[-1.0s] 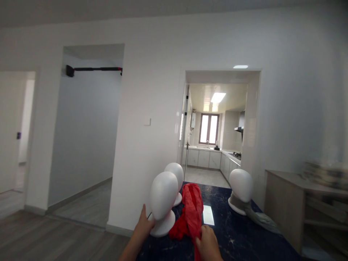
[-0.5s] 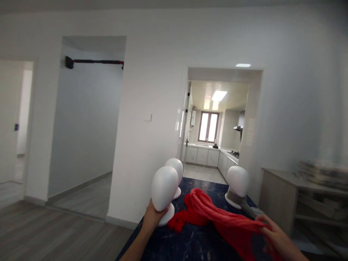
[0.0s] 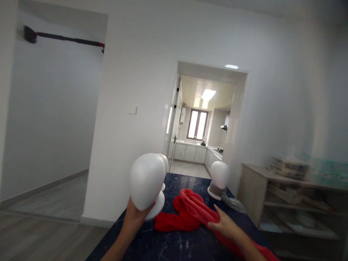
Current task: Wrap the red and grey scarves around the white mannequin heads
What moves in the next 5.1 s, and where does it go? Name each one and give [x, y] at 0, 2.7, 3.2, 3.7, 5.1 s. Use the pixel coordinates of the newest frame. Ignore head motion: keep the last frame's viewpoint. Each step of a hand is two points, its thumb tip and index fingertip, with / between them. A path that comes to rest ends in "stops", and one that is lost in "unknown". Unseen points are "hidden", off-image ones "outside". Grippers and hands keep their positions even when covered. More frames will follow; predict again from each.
white mannequin head: [147, 184] [219, 209] [209, 208] [212, 212] [212, 212]
light red scarf: [209, 216] [259, 197] [226, 207] [258, 196] [225, 207]
left hand: [153, 202]/[142, 190] [202, 208]/[198, 192] [201, 226]/[187, 196] [210, 177]/[197, 155] [179, 188]/[179, 186]
right hand: [208, 221]/[212, 206] [258, 177]/[254, 181] [223, 193]/[221, 183] [252, 162]/[245, 161] unknown

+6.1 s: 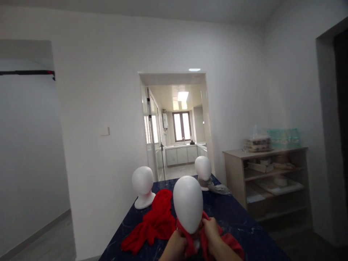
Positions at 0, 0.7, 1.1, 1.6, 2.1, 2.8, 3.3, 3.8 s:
light red scarf: [203, 237] [195, 241] [191, 235] [189, 234] [189, 233] [189, 250] [185, 241] [180, 240]
right hand: [198, 218]/[202, 222] [197, 237]/[197, 232] [190, 244]/[188, 241] [191, 241]/[189, 242] [194, 239]/[189, 239] [193, 233]/[191, 236] [193, 238]/[193, 240] [193, 237]/[193, 241]

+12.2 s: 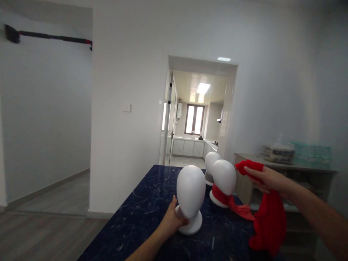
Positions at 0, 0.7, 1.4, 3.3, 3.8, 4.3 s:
deep red scarf: [269, 216] [206, 231] [203, 226] [201, 223] [227, 233] [226, 239]
left hand: [185, 222]/[178, 197] [210, 223]/[209, 218] [196, 219]/[205, 226] [185, 232]/[190, 228] [187, 224]/[189, 222] [190, 221]/[189, 220]
right hand: [243, 168]/[250, 179] [209, 222]/[209, 226] unknown

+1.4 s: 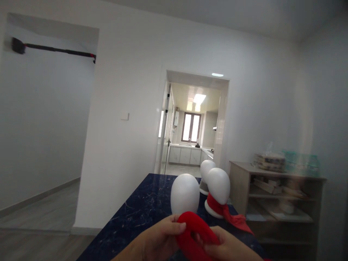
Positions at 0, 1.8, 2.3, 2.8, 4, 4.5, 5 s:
deep red scarf: [195, 233] [196, 234] [223, 245] [221, 252] [175, 231] [171, 233] [168, 230]
left hand: [188, 227]/[197, 234] [179, 244]/[184, 240] [182, 236]/[184, 234] [184, 233]/[183, 232] [162, 230]/[163, 224] [159, 224]/[159, 220] [149, 214]/[150, 214]

